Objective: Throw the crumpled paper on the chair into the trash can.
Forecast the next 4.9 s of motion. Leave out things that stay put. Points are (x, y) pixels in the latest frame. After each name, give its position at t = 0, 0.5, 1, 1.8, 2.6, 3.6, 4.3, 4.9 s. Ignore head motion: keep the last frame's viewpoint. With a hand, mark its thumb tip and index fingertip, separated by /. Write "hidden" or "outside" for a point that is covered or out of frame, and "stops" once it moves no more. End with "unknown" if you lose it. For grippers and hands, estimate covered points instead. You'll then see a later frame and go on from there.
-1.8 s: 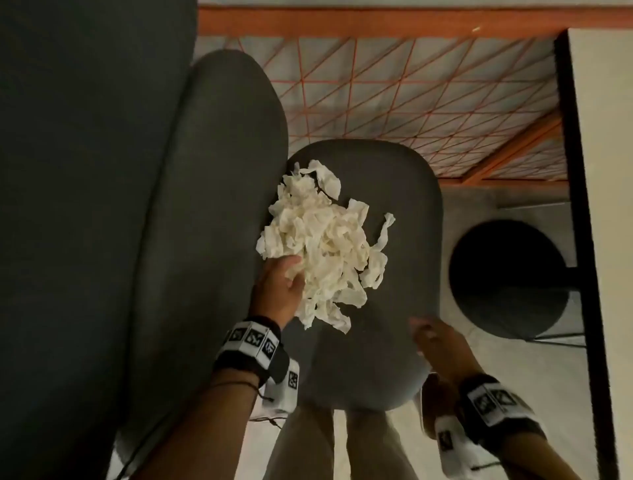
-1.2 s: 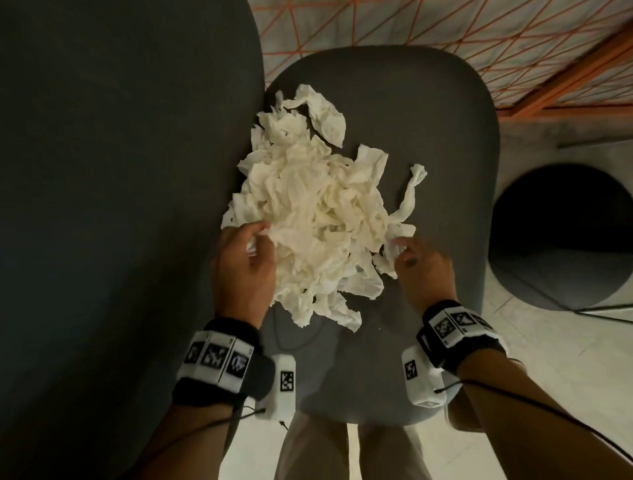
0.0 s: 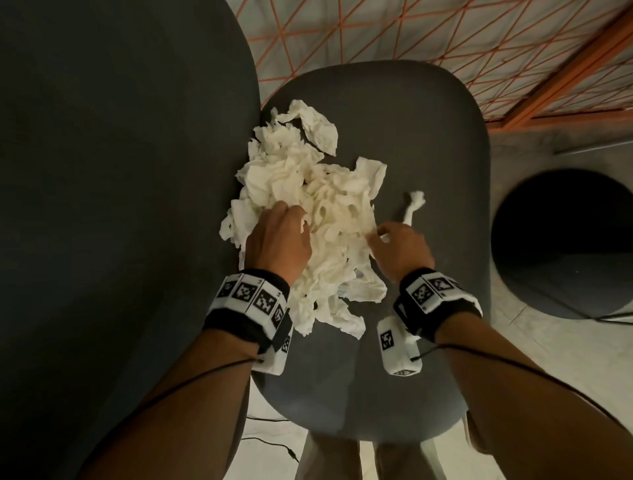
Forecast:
crumpled white paper handful: hidden (364, 288) (364, 288) (364, 288) (350, 317) (355, 320) (439, 457) outside
crumpled white paper handful: (384, 238) (413, 284) (375, 234) (395, 280) (388, 300) (468, 384) outside outside
left hand: (306, 223)/(303, 216) (344, 233)/(322, 220) (307, 239)/(291, 241) (312, 254)/(303, 254) (349, 275)/(327, 258) (345, 312)/(358, 286) (441, 433)/(459, 447) outside
right hand: (368, 231)/(367, 236) (415, 264)/(426, 271) (351, 228)/(355, 216) (386, 259)/(392, 263) (383, 298)/(386, 296) (449, 357)/(453, 356) outside outside

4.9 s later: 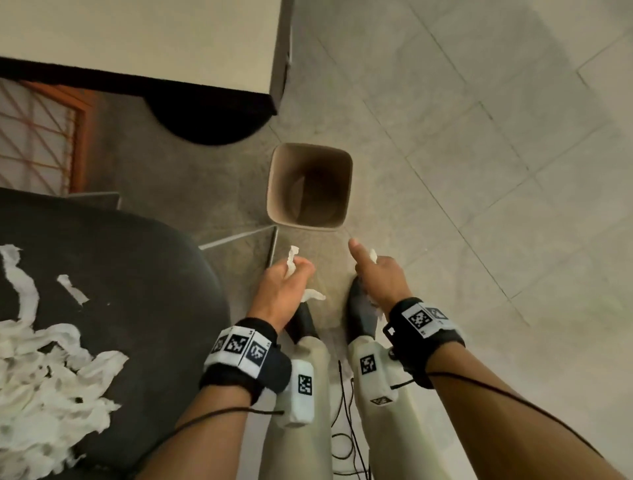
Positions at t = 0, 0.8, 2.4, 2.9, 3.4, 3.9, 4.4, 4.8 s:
crumpled white paper handful: (299, 277) (308, 195) (222, 244) hidden hidden hidden hidden hidden
crumpled white paper handful: (373, 257) (327, 201) hidden hidden hidden hidden hidden hidden
crumpled white paper handful: (20, 283) (20, 283) (20, 283) (20, 283) (20, 283) (24, 294) (38, 285) (94, 289)
left hand: (309, 261)/(312, 274) (308, 207)/(306, 185) unknown
right hand: (353, 238)/(352, 273) (326, 209)/(333, 184) unknown

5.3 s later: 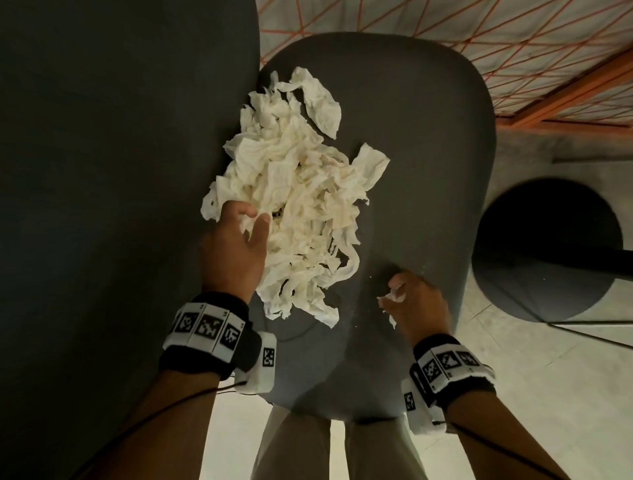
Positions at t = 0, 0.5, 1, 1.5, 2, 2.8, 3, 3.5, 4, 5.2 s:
crumpled white paper handful: (249, 224) (250, 199) (217, 234) (223, 220) (256, 245) (232, 280) (223, 285) (238, 291) (278, 341) (348, 339)
crumpled white paper handful: (393, 302) (391, 299) (376, 244) (387, 257) (379, 269) (373, 260) (375, 269) (375, 292) (397, 320) (413, 407)
left hand: (267, 212)/(255, 210) (252, 190)/(255, 186) (233, 221)/(220, 226) (221, 205)/(225, 209) (259, 247)/(258, 239) (241, 271)/(237, 269) (225, 288)/(219, 272) (243, 301)/(245, 291) (289, 291)/(288, 290) (379, 338)/(389, 338)
right hand: (378, 297)/(387, 287) (391, 276)/(386, 287) (365, 183)/(363, 172) (368, 192)/(372, 219) (380, 233)/(368, 223) (366, 237)/(369, 244) (383, 252)/(383, 248) (370, 272)/(386, 269) (398, 285)/(410, 293) (453, 392)/(448, 394)

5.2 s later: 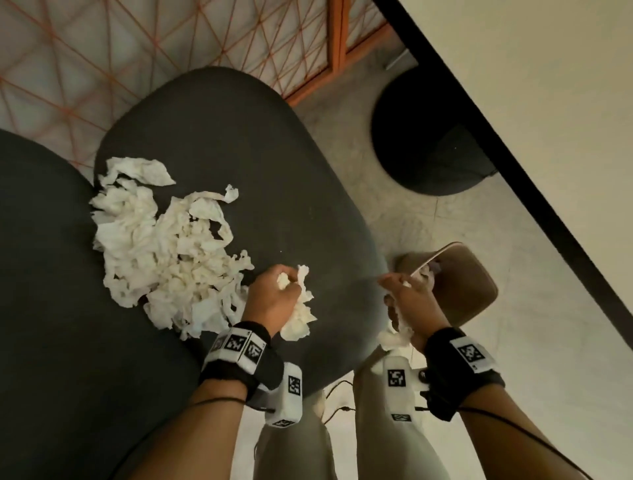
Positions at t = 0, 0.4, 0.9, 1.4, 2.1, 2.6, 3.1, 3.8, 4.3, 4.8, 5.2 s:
crumpled white paper handful: (296, 307) (301, 337) (367, 375) (419, 316) (424, 277) (431, 281) (431, 281) (431, 281) hidden hidden hidden
crumpled white paper handful: (401, 317) (402, 359) (416, 402) (430, 356) (431, 285) (436, 279) (436, 279) (436, 279) hidden hidden hidden
left hand: (296, 286)/(302, 280) (313, 323)/(312, 320) (410, 388)/(419, 382) (442, 347)/(453, 341) (437, 301)/(454, 281) (394, 393)/(411, 378) unknown
right hand: (381, 279)/(379, 283) (416, 367)/(415, 342) (461, 429)/(460, 404) (466, 381)/(474, 376) (468, 327)/(484, 309) (446, 466)/(438, 442) unknown

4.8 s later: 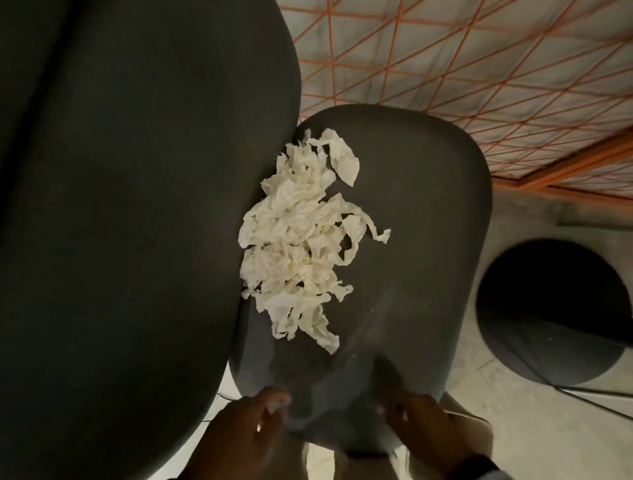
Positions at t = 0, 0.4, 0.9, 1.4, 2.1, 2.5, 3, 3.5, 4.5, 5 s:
crumpled white paper handful: hidden (282, 202) (269, 194) (351, 161) (314, 162) (348, 206) (333, 207) (252, 306) (292, 282) (265, 344)
crumpled white paper handful: (360, 226) (360, 226) (354, 229) (380, 251) (374, 241) (387, 275) (383, 289) (355, 279) (379, 278) (344, 232)

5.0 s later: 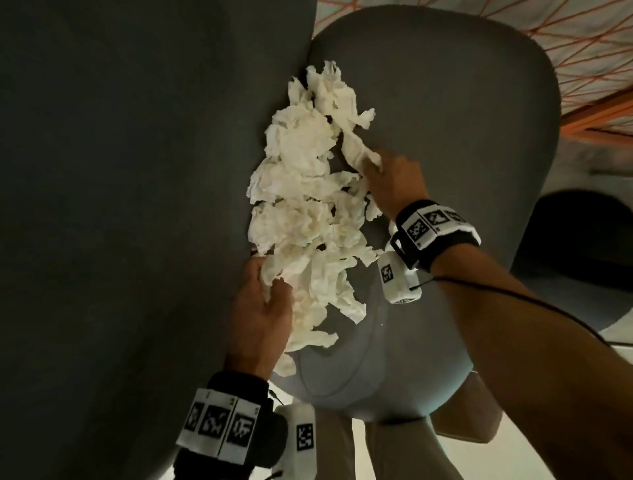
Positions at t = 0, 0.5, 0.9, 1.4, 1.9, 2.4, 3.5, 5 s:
crumpled white paper handful: (289, 322) (297, 320) (324, 353) (377, 410) outside outside (479, 435) (469, 439)
crumpled white paper handful: (372, 183) (441, 238) (482, 292) (519, 421) outside outside outside (479, 447)
left hand: (284, 275)/(278, 261) (286, 283)/(288, 273) (341, 284)/(327, 266) (407, 378)/(417, 358) (454, 455)/(448, 453) outside (462, 423)/(480, 420) unknown
right hand: (365, 157)/(366, 170) (449, 225)/(437, 212) (475, 269)/(485, 253) (530, 346)/(489, 334) (510, 467)/(532, 475) outside (496, 470)/(491, 454) unknown

